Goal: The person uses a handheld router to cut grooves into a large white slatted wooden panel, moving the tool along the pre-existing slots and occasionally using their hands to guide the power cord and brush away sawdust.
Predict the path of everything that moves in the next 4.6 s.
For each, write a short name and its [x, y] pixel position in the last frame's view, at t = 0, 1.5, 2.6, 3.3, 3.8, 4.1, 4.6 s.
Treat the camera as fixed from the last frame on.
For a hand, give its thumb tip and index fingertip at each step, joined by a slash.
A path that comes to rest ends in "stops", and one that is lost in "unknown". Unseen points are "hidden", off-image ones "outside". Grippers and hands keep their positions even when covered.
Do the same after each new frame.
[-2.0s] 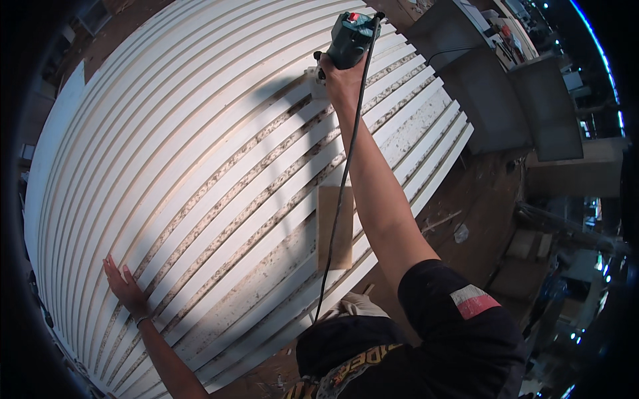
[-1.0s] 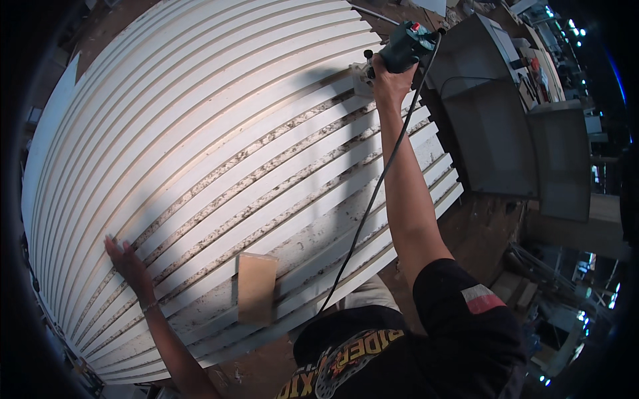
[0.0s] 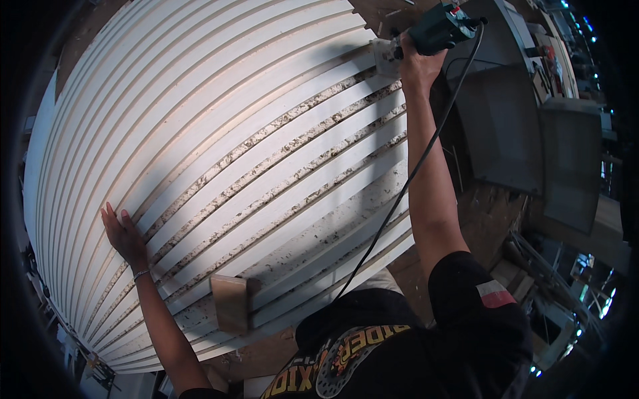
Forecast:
green handheld trim router: [427, 35] [399, 24] [382, 24] [368, 25] [336, 11] [291, 25] [187, 78]
black power cord: [414, 172] [414, 154] [409, 149] [389, 144] [382, 149] [375, 131] [309, 156]
right hand: [402, 34]/[425, 29] [390, 14]/[401, 6] [381, 4]/outside [361, 8]/[365, 1] [311, 26]/[315, 18] [271, 48]/[273, 29] [181, 109]/[179, 88]

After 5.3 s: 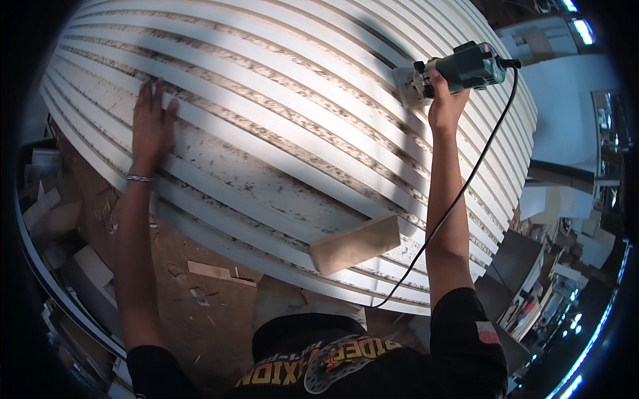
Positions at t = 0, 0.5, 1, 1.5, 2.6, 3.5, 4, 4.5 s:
green handheld trim router: [457, 71] [378, 6] outside outside outside hidden hidden hidden
black power cord: [466, 185] [410, 128] [338, 78] [252, 32] [131, 9] [97, 12] hidden hidden
left hand: [173, 102]/[159, 78] [181, 101]/[163, 79] [183, 101]/[165, 80] [179, 113]/[160, 81] [80, 79]/[76, 71] [69, 94]/[73, 84] unknown
right hand: [432, 72]/[439, 63] [352, 11]/[361, 8] outside outside outside unknown

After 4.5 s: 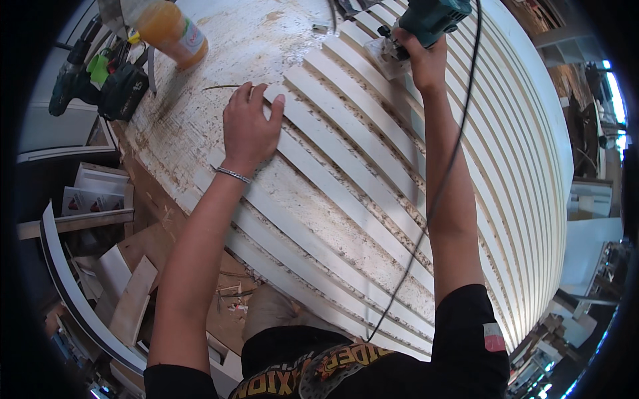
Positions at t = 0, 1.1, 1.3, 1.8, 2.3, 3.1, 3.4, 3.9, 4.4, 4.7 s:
green handheld trim router: [423, 22] outside outside outside outside [445, 68] [488, 129] [523, 221] [534, 260] [533, 281]
black power cord: [449, 170] [412, 139] [409, 138] [376, 144] [373, 145] [372, 192] [404, 206] [442, 253] [471, 293] [479, 305]
left hand: [280, 98]/[262, 85] [282, 101]/[263, 92] [283, 101]/[263, 91] [283, 100]/[265, 91] [284, 99]/[266, 91] [274, 96]/[257, 88] [265, 90]/[248, 83] [272, 84]/[250, 62] [484, 226]/[493, 205] [484, 223]/[494, 203]
right hand: [395, 30]/[401, 24] outside outside outside outside [415, 74]/[430, 65] [460, 135]/[484, 120] [510, 217]/[521, 215] [524, 258]/[530, 258] [529, 278]/[531, 278]

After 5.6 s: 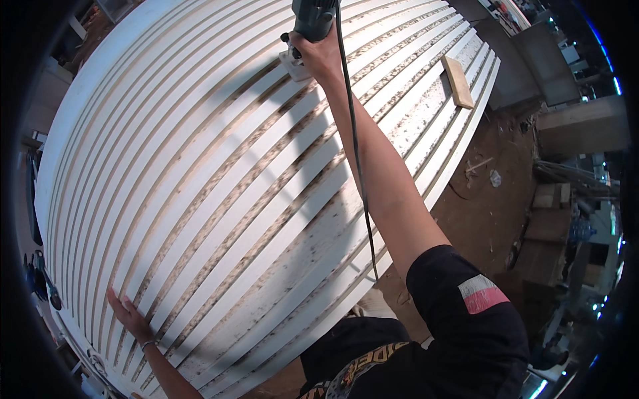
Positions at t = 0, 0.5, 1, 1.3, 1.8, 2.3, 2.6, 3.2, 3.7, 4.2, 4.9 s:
green handheld trim router: [310, 22] [368, 2] outside outside outside outside outside outside outside outside outside
black power cord: [355, 145] [400, 101] [429, 71] [444, 64] [452, 47] [463, 40] [465, 37] [472, 23] [520, 47] [507, 41] [491, 41]
left hand: [122, 299]/[110, 290] [132, 272]/[113, 276] [279, 111]/[248, 105] [277, 115]/[241, 111] [253, 136]/[226, 124] [292, 96]/[259, 108] [421, 15]/[399, 2] [484, 114]/[479, 115] [575, 194]/[558, 195] [520, 54]/[509, 53] [473, 50]/[466, 51]
right hand: [289, 36]/[311, 20] [352, 6]/[368, 1] outside outside outside outside outside outside outside outside outside

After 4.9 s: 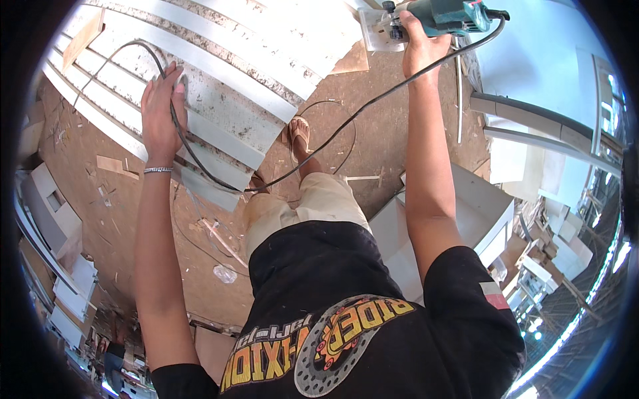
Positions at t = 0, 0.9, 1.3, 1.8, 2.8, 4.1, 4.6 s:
green handheld trim router: [434, 18] [429, 4] [433, 1] outside [496, 70] [452, 8] outside
black power cord: [280, 180] [269, 181] [274, 179] [272, 179] [313, 175] [314, 127] [304, 135]
right hand: [410, 11]/[419, 7] [399, 3]/outside [402, 2]/outside [404, 1]/outside [466, 59]/[487, 47] [424, 6]/[432, 4] outside

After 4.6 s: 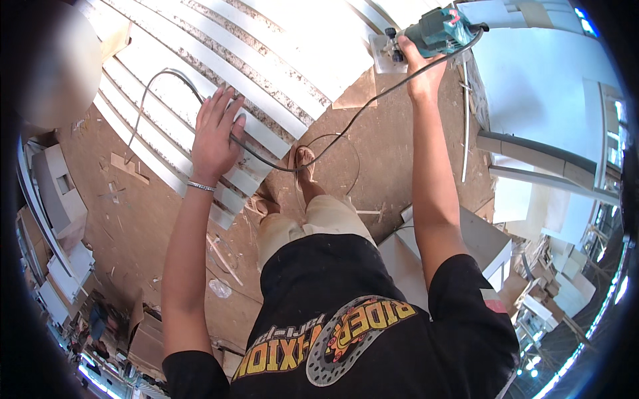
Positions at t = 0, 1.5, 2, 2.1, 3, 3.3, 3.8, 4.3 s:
green handheld trim router: [429, 36] [424, 22] outside outside outside outside outside hidden
black power cord: [295, 170] [291, 165] [290, 174] [245, 222] [86, 116] [81, 96] [81, 37] [95, 27]
left hand: [240, 117]/[241, 97] [242, 114]/[243, 96] [171, 152]/[176, 122] [109, 192]/[111, 152] unknown
right hand: [400, 40]/[412, 35] [404, 26]/[409, 20] outside outside outside outside outside unknown

